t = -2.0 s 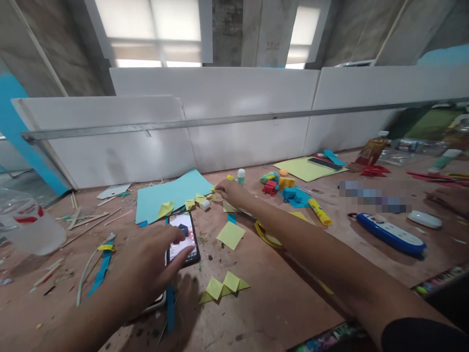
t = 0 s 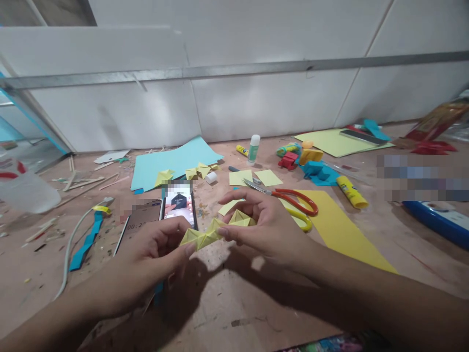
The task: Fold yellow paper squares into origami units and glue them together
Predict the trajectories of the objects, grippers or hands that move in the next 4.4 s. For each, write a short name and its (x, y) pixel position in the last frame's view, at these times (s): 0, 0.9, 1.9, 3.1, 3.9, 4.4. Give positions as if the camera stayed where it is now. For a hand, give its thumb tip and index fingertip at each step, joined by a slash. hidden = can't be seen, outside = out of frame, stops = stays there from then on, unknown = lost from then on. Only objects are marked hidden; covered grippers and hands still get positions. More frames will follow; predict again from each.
chain of yellow origami units: (227, 225) (224, 220) (224, 228) (222, 226) (225, 251) (227, 256)
folded yellow origami unit: (193, 238) (184, 233) hidden (191, 235) (193, 228) (196, 230)
right hand: (217, 229)/(219, 205) (219, 232)/(221, 203) (214, 235)/(223, 236) (215, 223)/(216, 212) (215, 251)/(209, 233) unknown

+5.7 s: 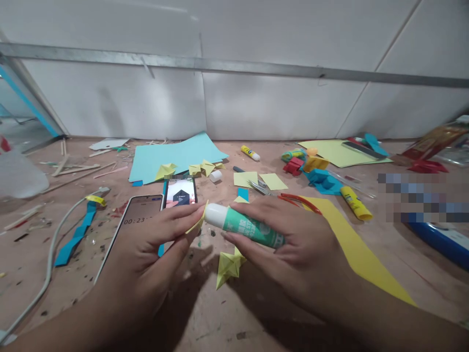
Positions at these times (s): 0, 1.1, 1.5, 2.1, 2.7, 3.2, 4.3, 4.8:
green and white glue stick: (244, 226) (248, 234) (256, 224) (269, 207) (269, 216) (247, 266) (243, 254) (294, 169)
folded yellow origami unit: (198, 222) (196, 228) (201, 225) (190, 227) (200, 239) (201, 287) (201, 280) (194, 242)
left hand: (189, 234)/(209, 213) (198, 232)/(214, 219) (203, 231)/(202, 208) (199, 214)/(192, 224) (170, 262)/(199, 243) (195, 267)/(197, 280) (191, 271)/(201, 286) unknown
right hand: (231, 231)/(228, 213) (232, 240)/(232, 218) (243, 228)/(243, 215) (255, 208)/(255, 193) (253, 226)/(249, 202) (251, 259)/(239, 258) (252, 244)/(239, 243) (298, 165)/(284, 158)

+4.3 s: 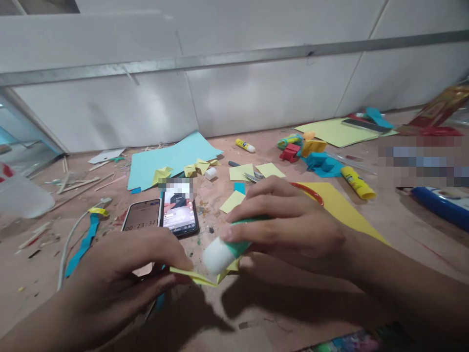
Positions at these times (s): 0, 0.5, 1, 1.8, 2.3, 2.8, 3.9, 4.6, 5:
green and white glue stick: (231, 248) (278, 157) (250, 175) stops
chain of yellow origami units: (232, 267) (232, 267) (232, 267) (223, 249) (222, 247) (223, 247) (230, 244) (224, 230) (224, 232)
folded yellow origami unit: (193, 277) (187, 241) (183, 218) (193, 232) (190, 249) (191, 252) (195, 254) (184, 241) (182, 241)
right hand: (241, 237)/(227, 238) (281, 153)/(269, 147) (246, 175)/(247, 169) (221, 261)/(228, 260) (216, 256)/(230, 251) (215, 254)/(233, 249) (222, 255)/(238, 246) (226, 232)/(213, 196) (219, 237)/(213, 216)

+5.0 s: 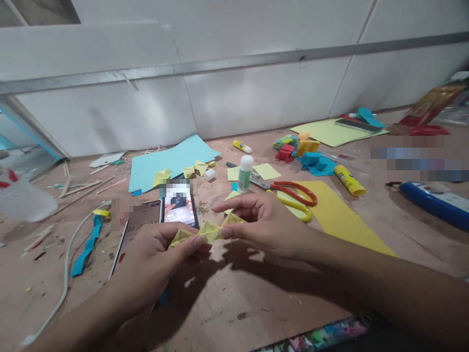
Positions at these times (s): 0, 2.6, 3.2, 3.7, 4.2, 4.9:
chain of yellow origami units: (221, 228) (222, 216) (224, 207) (223, 205) (225, 203) (230, 201)
folded yellow origami unit: (182, 238) (188, 224) (196, 197) (187, 199) (194, 205) (195, 205)
right hand: (217, 233)/(211, 215) (221, 227)/(213, 211) (227, 206)/(215, 199) (225, 205)/(216, 199) (228, 200)/(219, 197) (229, 203)/(223, 186)

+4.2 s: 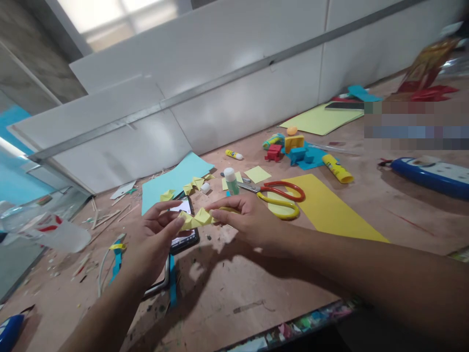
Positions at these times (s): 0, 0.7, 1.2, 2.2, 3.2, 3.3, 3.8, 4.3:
chain of yellow origami units: (210, 215) (214, 213) (211, 225) (215, 253) (225, 250) stops
folded yellow origami unit: (185, 221) (186, 221) (185, 221) (202, 253) (206, 256) stops
folded yellow origami unit: (188, 189) (188, 189) (188, 189) (188, 189) (203, 216) (201, 228) (203, 236) (189, 216)
left hand: (187, 215)/(181, 205) (176, 219)/(185, 214) (192, 224)/(187, 217) (164, 190)/(157, 193) (199, 221)/(195, 207) (202, 233)/(200, 210) (210, 241)/(211, 256) (186, 217)/(189, 237)
right hand: (208, 213)/(205, 211) (210, 215)/(206, 201) (204, 233)/(211, 236) (223, 255)/(218, 257) (211, 222)/(203, 199) (212, 231)/(203, 230) (207, 234)/(203, 220) (228, 189)/(233, 176)

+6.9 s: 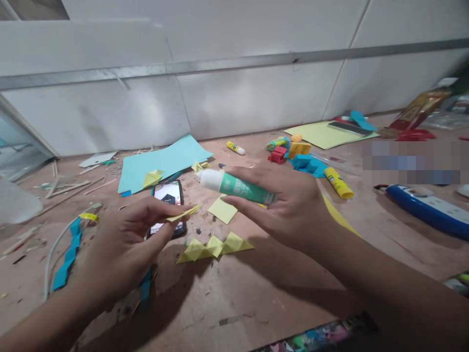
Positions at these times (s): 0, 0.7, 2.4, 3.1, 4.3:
green and white glue stick: (236, 187) (213, 220) (234, 175) stops
chain of yellow origami units: (215, 247) (215, 247) (215, 247) (216, 222) (219, 230)
folded yellow origami unit: (193, 251) (193, 251) (193, 251) (200, 228) (205, 233)
folded yellow origami unit: (183, 214) (174, 232) (172, 203) (179, 230) (187, 240)
left hand: (187, 215)/(184, 216) (176, 225)/(174, 233) (170, 202)/(164, 212) (190, 227)/(182, 239) (195, 237)/(188, 248)
right hand: (227, 197)/(222, 174) (210, 238)/(203, 213) (218, 204)/(224, 203) (203, 233)/(209, 236) (207, 236)/(214, 240)

